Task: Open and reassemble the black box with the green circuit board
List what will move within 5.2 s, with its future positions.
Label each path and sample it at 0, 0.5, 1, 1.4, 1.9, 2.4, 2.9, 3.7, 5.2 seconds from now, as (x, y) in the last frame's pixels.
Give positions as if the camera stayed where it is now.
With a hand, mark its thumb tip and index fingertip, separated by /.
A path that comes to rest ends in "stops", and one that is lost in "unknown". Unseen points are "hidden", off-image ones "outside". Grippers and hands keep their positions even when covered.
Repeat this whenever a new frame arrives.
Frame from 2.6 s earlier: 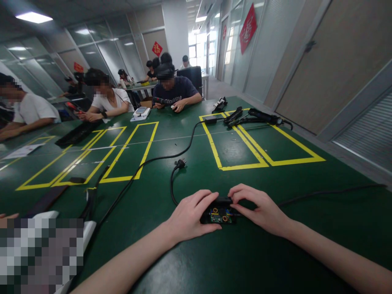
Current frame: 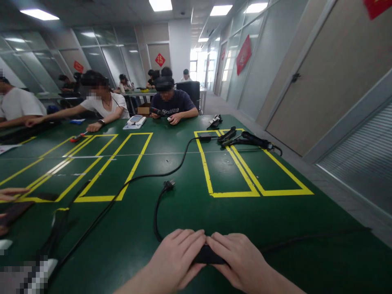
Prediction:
black casing half with white label: (208, 252) (211, 242) (216, 244) (217, 251) (217, 247) (214, 245) (218, 241) (295, 171) hidden
plain black casing half: (209, 261) (211, 250) (212, 254) (214, 260) (215, 255) (214, 254) (220, 251) (292, 180) hidden
left hand: (206, 262)/(208, 238) (203, 250)/(212, 227) (209, 256)/(204, 243) (210, 254)/(205, 247) (206, 247)/(206, 239) (215, 259)/(211, 241) (205, 244)/(213, 225) (202, 237)/(214, 227) (206, 241)/(214, 235)
right hand: (213, 257)/(205, 245) (208, 249)/(208, 241) (208, 249)/(215, 250) (210, 259)/(220, 261) (211, 256)/(219, 257) (219, 249)/(213, 242) (220, 255)/(210, 235) (289, 181)/(304, 180) unknown

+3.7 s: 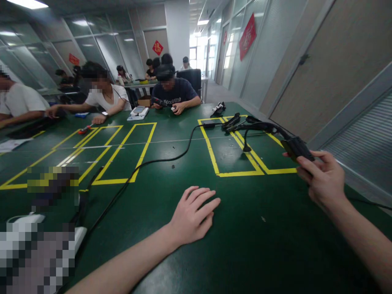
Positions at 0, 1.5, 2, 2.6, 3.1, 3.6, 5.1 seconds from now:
green circuit board with power cord: hidden hidden (288, 165) (276, 171) (236, 185) (233, 192) (212, 210)
black casing half with white label: (297, 149) hidden hidden hidden (218, 187) (214, 202) (214, 227)
plain black casing half: (294, 157) hidden hidden hidden (197, 181) (201, 184) (201, 199)
left hand: (210, 211)/(221, 201) (214, 215)/(220, 210) (215, 215)/(220, 209) (214, 216)/(220, 210) (217, 214)/(216, 187) (221, 224)/(212, 208) (199, 208)/(190, 215)

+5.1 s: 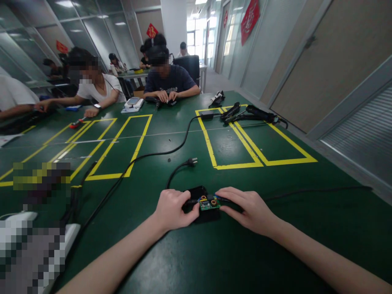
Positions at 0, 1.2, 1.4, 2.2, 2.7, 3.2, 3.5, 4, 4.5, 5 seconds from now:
green circuit board with power cord: (208, 203) (207, 201) (210, 202) (209, 207) (208, 216) (208, 214) stops
left hand: (195, 202)/(185, 209) (201, 209)/(198, 198) (205, 216)/(201, 198) (198, 212)/(200, 203) (198, 222)/(196, 218) (207, 229)/(194, 216) (202, 225)/(195, 213) (197, 223)/(194, 212) stops
right hand: (222, 206)/(214, 195) (220, 205)/(215, 201) (223, 206)/(216, 201) (220, 209)/(215, 206) (221, 224)/(216, 215) (220, 218)/(216, 212) (221, 218)/(216, 214) (223, 216)/(216, 214) (223, 210)/(217, 208) (222, 213)/(217, 213)

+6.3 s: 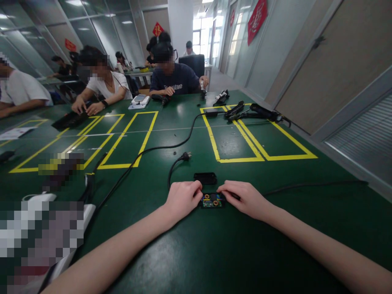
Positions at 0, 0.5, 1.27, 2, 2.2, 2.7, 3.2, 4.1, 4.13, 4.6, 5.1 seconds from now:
plain black casing half: (205, 178) (211, 185) (211, 188) (211, 199) (213, 199) (213, 199) (218, 201) (218, 201) (218, 201) (219, 201) (216, 204)
left hand: (196, 189)/(198, 193) (197, 186)/(205, 179) (195, 188)/(206, 185) (195, 190)/(203, 194) (196, 189)/(203, 193) (197, 189)/(201, 194) (211, 190)/(213, 193) (221, 186)/(217, 190) (221, 186)/(217, 190) (219, 190)/(218, 192) (218, 186)/(218, 194)
right hand: (224, 191)/(218, 195) (221, 189)/(211, 184) (224, 186)/(218, 183) (222, 206)/(219, 202) (222, 207)/(218, 200) (221, 208)/(214, 201) (222, 198)/(217, 202) (231, 187)/(248, 198) (231, 187)/(248, 198) (216, 222)/(230, 231) (212, 214)/(224, 224)

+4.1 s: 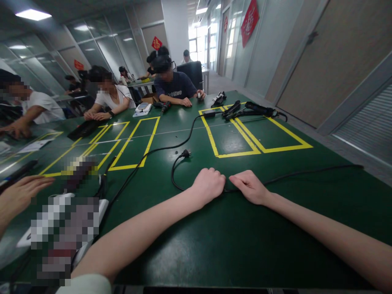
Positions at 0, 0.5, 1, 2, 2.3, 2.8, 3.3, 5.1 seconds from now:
plain black casing half: (218, 192) (218, 192) (216, 195) (218, 192) (217, 190) (212, 193) (247, 136) hidden
left hand: (221, 180)/(218, 184) (219, 184)/(219, 186) (218, 180)/(219, 188) (218, 180)/(220, 188) (214, 178)/(218, 186) (206, 169)/(211, 173) (207, 166)/(210, 172) (213, 175)/(216, 182)
right hand: (227, 177)/(245, 188) (215, 209)/(229, 217) (212, 203)/(225, 214) (214, 198)/(227, 207) (215, 191)/(225, 198) (215, 200)/(219, 197) (244, 137)/(261, 141) unknown

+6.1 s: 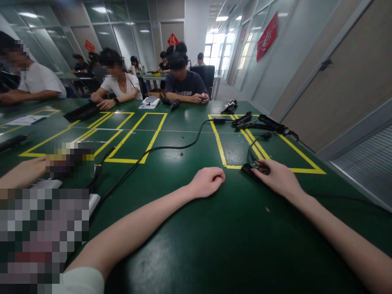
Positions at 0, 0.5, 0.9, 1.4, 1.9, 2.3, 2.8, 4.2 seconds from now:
green circuit board with power cord: (260, 167) (242, 188) (239, 188) (239, 188) (232, 196) (235, 195) (219, 220) (209, 207)
black casing half with white label: hidden (192, 233) (192, 233) (192, 233) (192, 235) (201, 246) (204, 245) (211, 223)
left hand: (216, 179)/(222, 185) (219, 174)/(225, 173) (218, 173)/(223, 170) (198, 213)/(199, 196) (197, 232)/(202, 206) (217, 251)/(214, 204) (195, 226)/(196, 216) (185, 217)/(186, 210)
right hand: (252, 169)/(255, 165) (237, 189)/(232, 181) (234, 190)/(228, 182) (233, 191)/(226, 181) (228, 199)/(221, 188) (230, 197)/(223, 185) (218, 231)/(208, 213) (222, 214)/(209, 195)

